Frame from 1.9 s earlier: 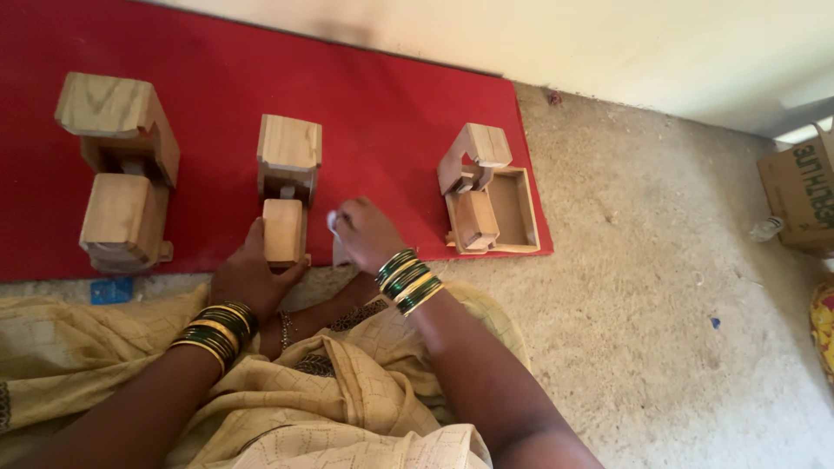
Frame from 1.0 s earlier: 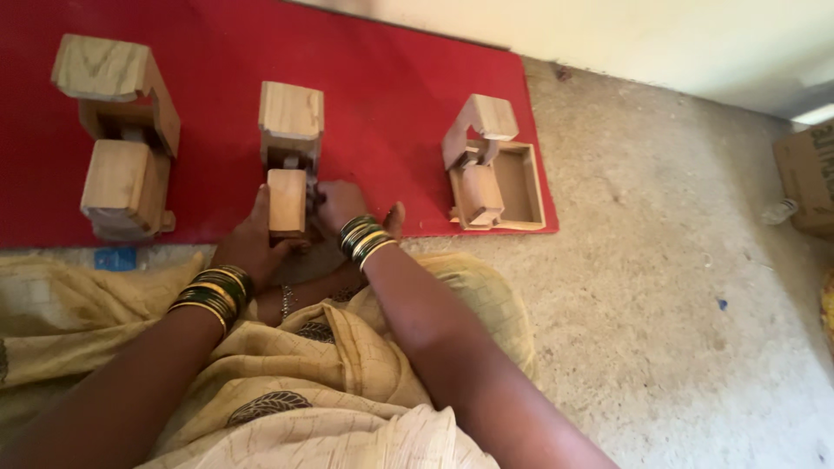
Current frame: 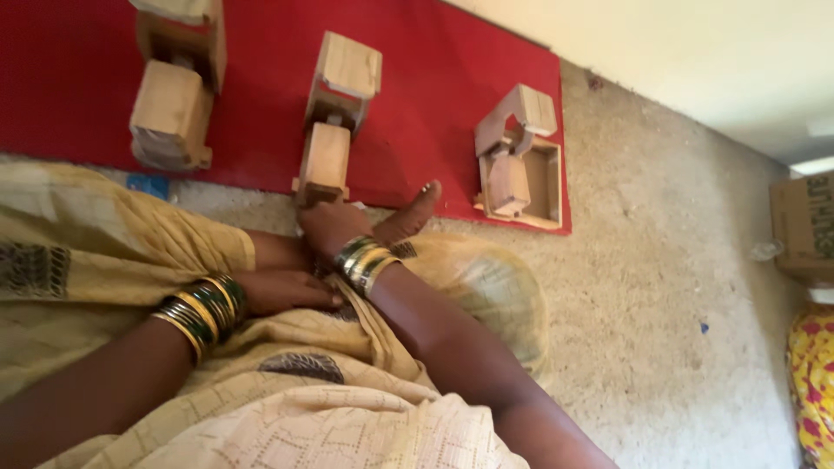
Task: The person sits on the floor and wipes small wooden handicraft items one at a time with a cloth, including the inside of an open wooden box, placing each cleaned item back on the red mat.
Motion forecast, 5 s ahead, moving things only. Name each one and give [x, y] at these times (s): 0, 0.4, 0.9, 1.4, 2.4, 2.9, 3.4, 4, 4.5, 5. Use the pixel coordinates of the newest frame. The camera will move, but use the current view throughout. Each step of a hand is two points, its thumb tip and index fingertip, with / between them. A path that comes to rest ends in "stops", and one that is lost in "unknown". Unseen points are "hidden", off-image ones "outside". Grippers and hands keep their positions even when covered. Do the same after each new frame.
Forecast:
white cloth: [315, 195] [305, 178] [330, 153] [336, 129] [325, 143] [341, 114] [349, 127] [340, 129] [325, 131] [322, 142]
left hand: [340, 301]/[335, 310] [356, 302]/[356, 314] [362, 309]/[378, 309] [370, 315]/[382, 314] [328, 195]/[323, 173] [319, 191]/[324, 182] [327, 196]/[339, 187] stops
right hand: [314, 226]/[308, 222] [296, 201]/[315, 144] [286, 171]/[297, 163] [340, 135]/[340, 124] [320, 148]/[321, 137] [336, 127]/[341, 122] [339, 136]/[352, 135] [338, 133]/[348, 117] [330, 134]/[336, 129] [328, 138]/[336, 137]

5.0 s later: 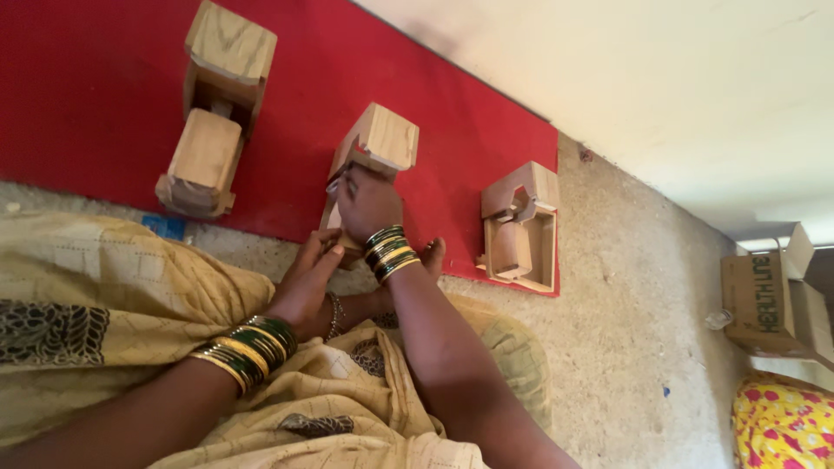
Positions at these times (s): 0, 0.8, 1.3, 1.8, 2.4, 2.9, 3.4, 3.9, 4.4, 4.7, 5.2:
white cloth: [334, 186] [340, 183] [341, 183] hidden hidden [373, 179] [375, 181] [363, 214] [347, 256] [308, 216] [326, 181]
light wooden toy vehicle: [366, 176] [367, 176] [366, 177] [369, 178] [370, 178] [368, 177] [369, 179] [370, 175] [362, 176] [362, 176] [348, 175]
left hand: [341, 248]/[344, 234] [343, 248]/[346, 234] [348, 249]/[348, 231] [352, 250]/[344, 226] [355, 250]/[347, 228] [355, 253]/[348, 229] [357, 253]/[347, 228] [359, 246]/[349, 224] [355, 270]/[356, 240] [309, 226]/[291, 204] [324, 175]/[320, 168]
right hand: [341, 184]/[347, 182] [339, 178]/[350, 168] [360, 178]/[363, 177] [389, 188]/[393, 199] [376, 219]/[383, 194] [384, 189]/[384, 174] [368, 190]/[375, 187] [391, 202]/[383, 233] [362, 257]/[348, 245] [386, 228]/[378, 212] [328, 233]/[342, 200]

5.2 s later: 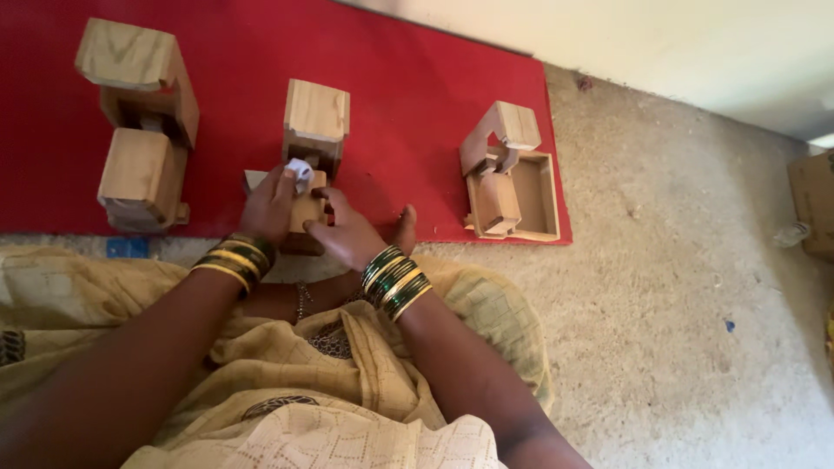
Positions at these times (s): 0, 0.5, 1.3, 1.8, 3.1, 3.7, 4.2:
white cloth: [296, 175] [277, 215] [276, 204] [337, 182] [341, 181] [303, 219] [334, 190]
light wooden toy vehicle: [313, 163] [311, 160] [310, 162] [312, 182] [316, 162] stops
left hand: [289, 168]/[290, 163] [295, 241]/[291, 246] [285, 215]/[286, 198] [299, 221]/[279, 197] [304, 230]/[288, 203] [310, 243]/[299, 199] [312, 236]/[280, 195]
right hand: [305, 226]/[317, 189] [304, 221]/[311, 187] [297, 231]/[293, 203] [359, 183]/[365, 172] [334, 219]/[328, 192] [311, 209]/[314, 202] [342, 191]/[338, 179]

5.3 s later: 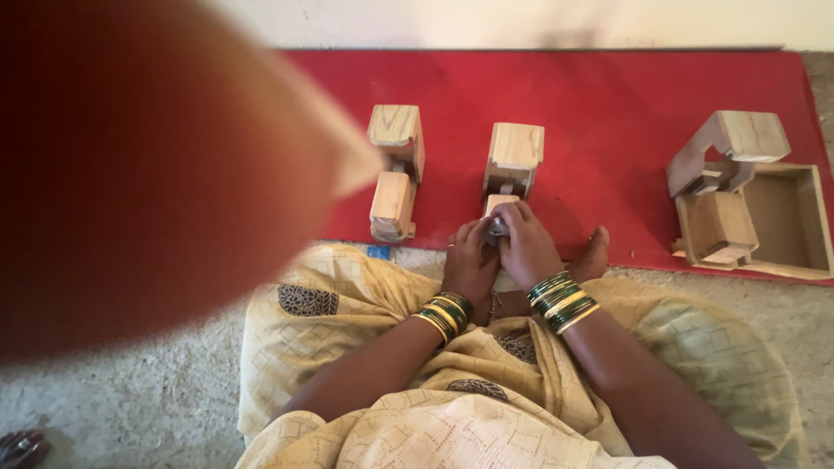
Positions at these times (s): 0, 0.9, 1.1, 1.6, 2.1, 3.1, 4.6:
white cloth: [496, 225] [496, 215] [495, 216] [491, 223] [500, 228] [484, 217] [466, 242]
left hand: [495, 247]/[489, 216] [495, 248]/[494, 222] [497, 248]/[492, 221] [496, 244]/[484, 212] [474, 228]/[468, 218] [459, 225]/[472, 229] [464, 246]/[452, 229]
right hand: [502, 236]/[496, 214] [503, 238]/[507, 216] [504, 236]/[503, 216] [511, 223]/[513, 190] [526, 217]/[516, 201] [493, 219]/[504, 202] [482, 232]/[477, 214]

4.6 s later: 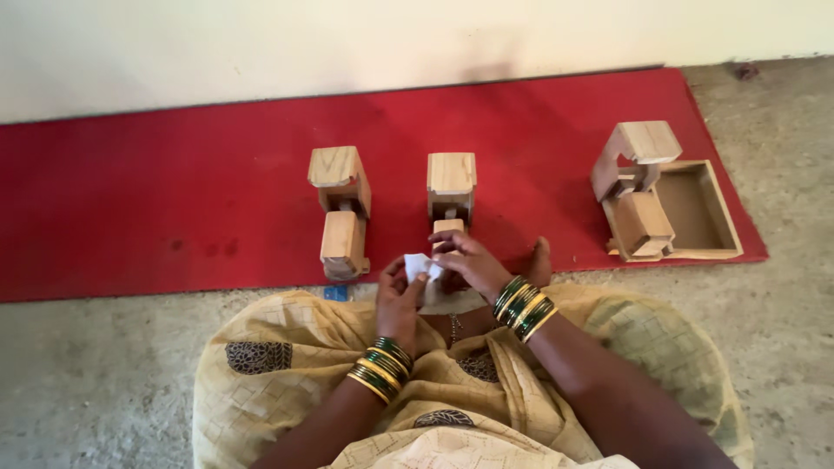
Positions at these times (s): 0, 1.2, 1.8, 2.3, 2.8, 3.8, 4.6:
white cloth: [422, 270] [428, 264] [427, 264] [427, 260] [425, 261] [459, 240] [470, 222]
left hand: [421, 274]/[407, 259] [416, 268]/[418, 255] [411, 264]/[406, 252] [429, 269]/[429, 251] [425, 267]/[421, 257] [430, 267]/[432, 257] [434, 269]/[436, 257]
right hand: [436, 257]/[429, 241] [445, 271]/[439, 259] [430, 265]/[428, 254] [435, 263]/[430, 256] [434, 265]/[434, 254] [467, 239]/[462, 233] [473, 224]/[473, 215]

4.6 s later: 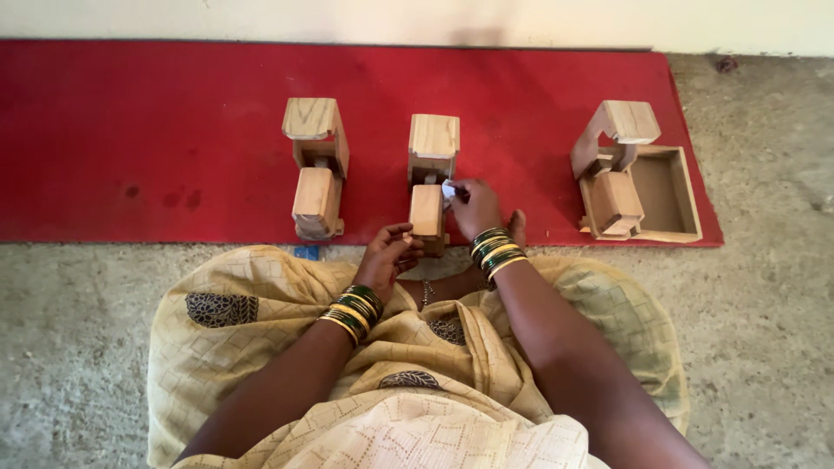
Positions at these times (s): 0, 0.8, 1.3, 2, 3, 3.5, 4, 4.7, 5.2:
white cloth: [448, 191] [435, 247] [417, 252] hidden [417, 269] [418, 267] [417, 255] [430, 239] [432, 237]
light wooden toy vehicle: [430, 181] [434, 179] [434, 179] [433, 181] [551, 142] [567, 167] stops
left hand: [409, 236]/[412, 225] [426, 246]/[407, 224] [422, 253]/[418, 246] [410, 222]/[407, 222] [400, 272]/[405, 261] [400, 274]/[405, 261] [400, 259]/[403, 248] [383, 228]/[361, 204] [352, 212]/[323, 204]
right hand: [452, 194]/[452, 185] [444, 241]/[440, 238] [449, 215]/[453, 196] [411, 227]/[432, 187] [541, 178]/[544, 136] [648, 126]/[701, 100] unknown

